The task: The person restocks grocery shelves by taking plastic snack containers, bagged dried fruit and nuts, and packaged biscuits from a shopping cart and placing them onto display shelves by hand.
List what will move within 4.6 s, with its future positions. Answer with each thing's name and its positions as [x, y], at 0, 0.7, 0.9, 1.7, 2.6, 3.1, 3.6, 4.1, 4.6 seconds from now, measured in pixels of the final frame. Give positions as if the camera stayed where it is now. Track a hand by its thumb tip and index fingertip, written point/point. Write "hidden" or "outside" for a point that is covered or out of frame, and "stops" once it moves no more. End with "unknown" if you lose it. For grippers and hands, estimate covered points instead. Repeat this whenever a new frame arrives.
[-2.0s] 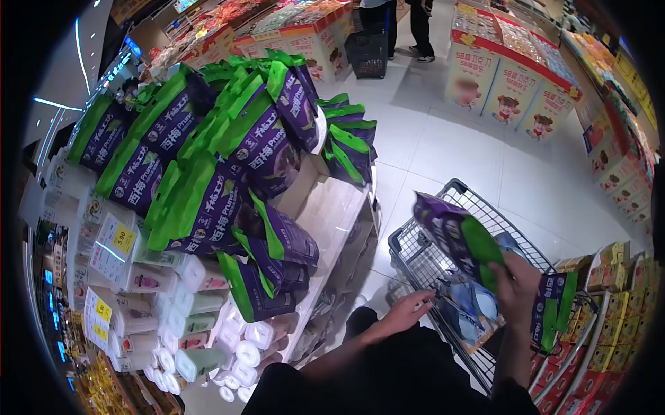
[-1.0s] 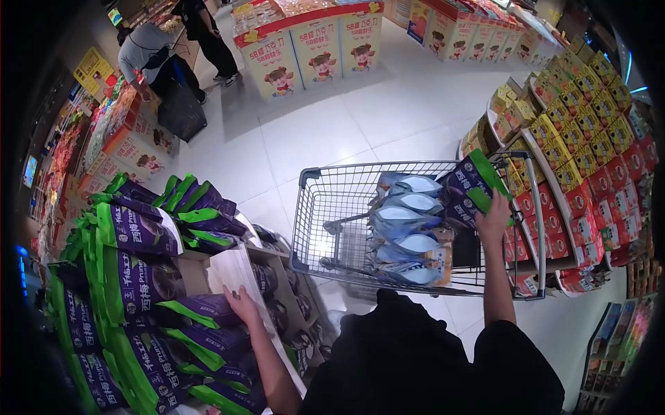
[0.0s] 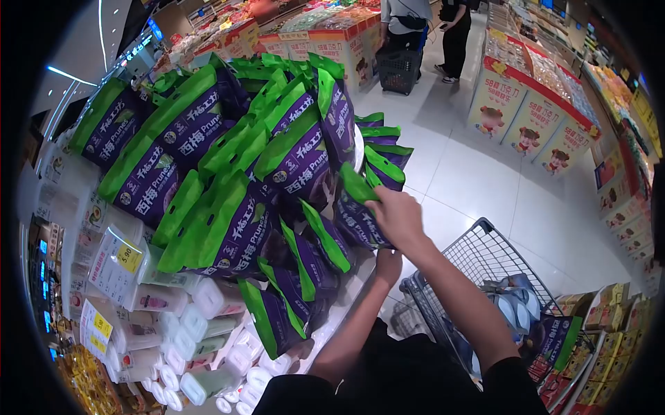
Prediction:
metal shopping cart: [494, 301] [494, 301] [494, 301] [494, 301] [494, 301] [498, 311] [500, 313] [507, 295] [504, 257]
purple and green prune bag: [362, 213] [347, 206] [344, 204] [345, 206] [350, 211] stops
purple and green prune bag: [556, 340] [556, 340] [559, 331] [496, 234] [377, 183] [374, 194] stops
left hand: [403, 246]/[401, 241] [372, 223]/[355, 211] [375, 219]/[355, 210] [364, 203]/[355, 200] [391, 221]/[366, 213] [427, 256]/[409, 235] [429, 277]/[428, 259] [531, 214]/[535, 218] [636, 302]/[624, 299]
right hand: [369, 203]/[378, 199] [530, 316]/[539, 311] [562, 342]/[582, 339] [523, 241]/[525, 239] [368, 185]/[373, 166] [517, 294]/[524, 287] [552, 362]/[566, 358] [546, 355]/[555, 349] [559, 310]/[560, 310]

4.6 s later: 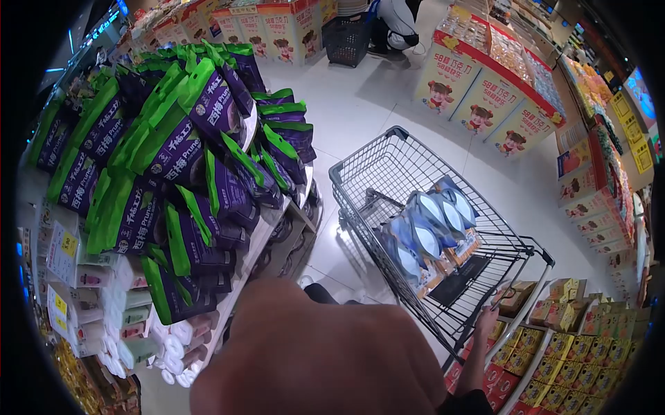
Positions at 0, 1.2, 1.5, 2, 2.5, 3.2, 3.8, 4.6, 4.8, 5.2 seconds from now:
metal shopping cart: [431, 239] [393, 118] [378, 96] [344, 65] [310, 49] [266, 45] [232, 45] [209, 48] [205, 49] [201, 54]
left hand: outside [393, 138]/[384, 133] [373, 107]/[364, 102] [390, 77]/[379, 80] [341, 48]/[329, 55] [277, 32]/[275, 38] [240, 29]/[240, 36] [223, 25]/[222, 31] [225, 23]/[222, 27] [225, 19]/[222, 20]
right hand: [485, 306]/[486, 307] [471, 147]/[487, 136] [444, 107]/[460, 97] [388, 57]/[395, 62] [342, 39]/[348, 42] [291, 24]/[294, 28] [253, 24]/[257, 26] [227, 22]/[231, 23] [226, 22]/[228, 22] [220, 19]/[222, 19]

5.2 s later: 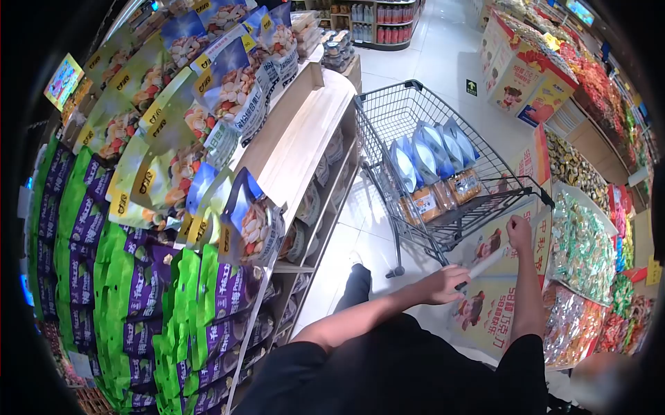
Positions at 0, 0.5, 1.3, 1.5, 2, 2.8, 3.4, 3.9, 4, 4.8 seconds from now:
metal shopping cart: [436, 171] [428, 124] stops
blue mixed nuts bag: [405, 166] [404, 139] [366, 49] [329, 92] [285, 112] [243, 152] [246, 149] [245, 159] [245, 152] [241, 148]
blue mixed nuts bag: hidden hidden hidden hidden hidden hidden hidden [415, 114] [419, 123] [406, 78]
left hand: [461, 296]/[467, 282] [379, 208]/[378, 211] [350, 111]/[366, 118] [333, 112]/[332, 112] [296, 161]/[280, 142] [265, 170]/[259, 174] [257, 168]/[271, 168] [259, 170]/[278, 161] [262, 161]/[279, 155] [340, 136]/[348, 139]
right hand: [508, 224]/[511, 227] [422, 154]/[432, 144] [397, 89]/[390, 83] [367, 133]/[354, 124] [314, 133]/[301, 122] [277, 151]/[278, 137] [264, 139]/[263, 131] [418, 120]/[421, 119] [420, 140]/[425, 140] [423, 103]/[423, 103]

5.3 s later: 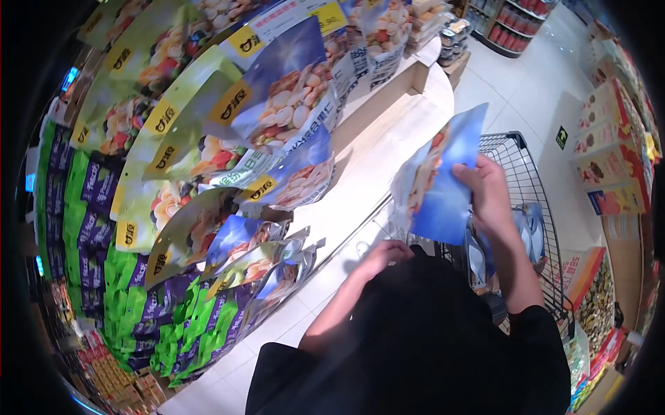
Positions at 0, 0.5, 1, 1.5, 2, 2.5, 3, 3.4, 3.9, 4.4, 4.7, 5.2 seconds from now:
blue mixed nuts bag: [442, 176] [303, 202] [300, 208] [299, 207] [299, 207] [299, 207] [299, 207] [299, 207] hidden hidden hidden hidden
blue mixed nuts bag: hidden hidden [492, 238] [515, 230] [442, 215] [369, 183] [313, 224] [320, 224] [305, 224] stops
blue mixed nuts bag: hidden hidden hidden hidden hidden hidden hidden hidden [487, 235] [510, 219] [525, 197] [412, 128]
left hand: [403, 247]/[410, 248] [322, 211]/[331, 209] [333, 206]/[341, 217] [390, 218]/[394, 230] [447, 183]/[461, 167] [344, 261]/[353, 257] [317, 241]/[337, 235] [382, 219]/[380, 212] [369, 215]/[369, 215] [409, 234]/[411, 235] [434, 238]/[433, 236] [430, 240]/[429, 236]
right hand: [456, 166]/[447, 160] [328, 236]/[320, 237] [474, 247]/[480, 241] [519, 238]/[515, 231] [475, 239]/[483, 199] [381, 200]/[379, 194] [357, 219]/[357, 210] [500, 200]/[499, 201] [487, 238]/[493, 229] [523, 215]/[526, 217] [546, 182]/[541, 178] [454, 89]/[452, 77]

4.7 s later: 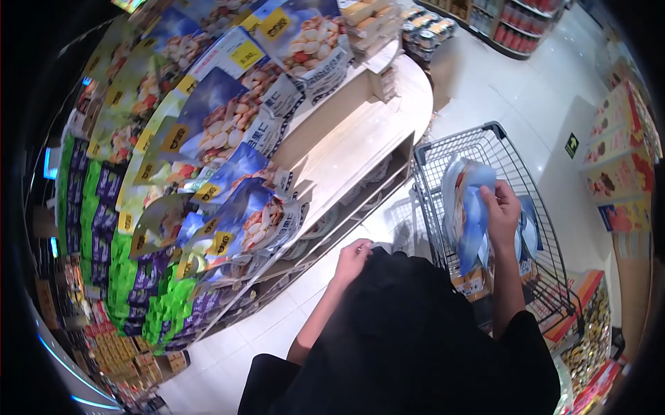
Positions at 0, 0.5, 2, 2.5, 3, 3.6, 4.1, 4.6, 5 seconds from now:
blue mixed nuts bag: [468, 207] [318, 140] [283, 132] stops
blue mixed nuts bag: hidden hidden [477, 231] [382, 189] [353, 184] [300, 164] stops
blue mixed nuts bag: hidden hidden hidden hidden hidden hidden [472, 218] [267, 154] [270, 173]
left hand: [368, 244]/[370, 242] [360, 245]/[363, 242] [390, 241]/[392, 239] [370, 203]/[377, 187] [331, 208]/[316, 186] [301, 183]/[296, 174] [330, 193]/[331, 187] [374, 221]/[377, 209] [328, 195]/[324, 181]
right hand: [486, 189]/[482, 185] [328, 100]/[332, 88] [493, 230]/[495, 218] [412, 275]/[401, 255] [368, 187]/[373, 158] [390, 179]/[396, 161] [478, 213]/[480, 222] [353, 147]/[352, 148] [302, 163]/[301, 165]

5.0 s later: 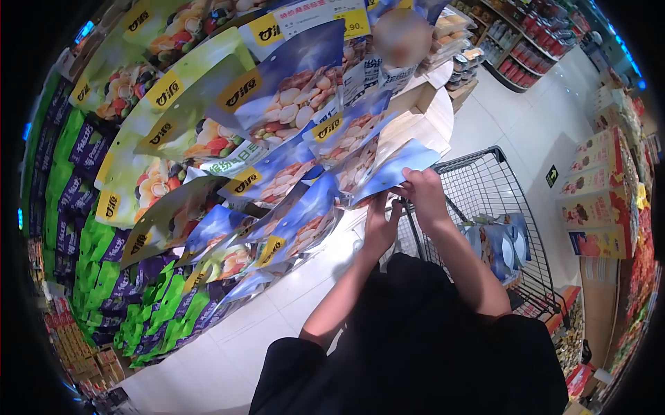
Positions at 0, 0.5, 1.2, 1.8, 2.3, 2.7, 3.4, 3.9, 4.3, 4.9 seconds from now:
blue mixed nuts bag: hidden [516, 249] [518, 240] [528, 211] [534, 118] [419, 104] [390, 108] stops
green mixed beans bag: hidden [506, 235] [506, 235] [506, 235] [506, 235] [503, 232] [495, 226] [497, 225] [504, 211] [455, 114]
left hand: [398, 206]/[394, 190] [386, 206]/[382, 199] [412, 177]/[403, 158] [417, 163]/[402, 148] [457, 160]/[459, 166] [404, 128]/[422, 127] [428, 152]/[436, 154] [466, 170]/[466, 175] [507, 169]/[506, 175] [518, 120]/[509, 110]
right hand: [406, 170]/[396, 172] [484, 226]/[483, 226] [515, 257]/[524, 257] [538, 218]/[539, 218] [562, 133]/[564, 127] [453, 80]/[453, 75] [505, 225]/[505, 227] [510, 221]/[525, 217] [536, 199]/[538, 201] [522, 185]/[518, 175]

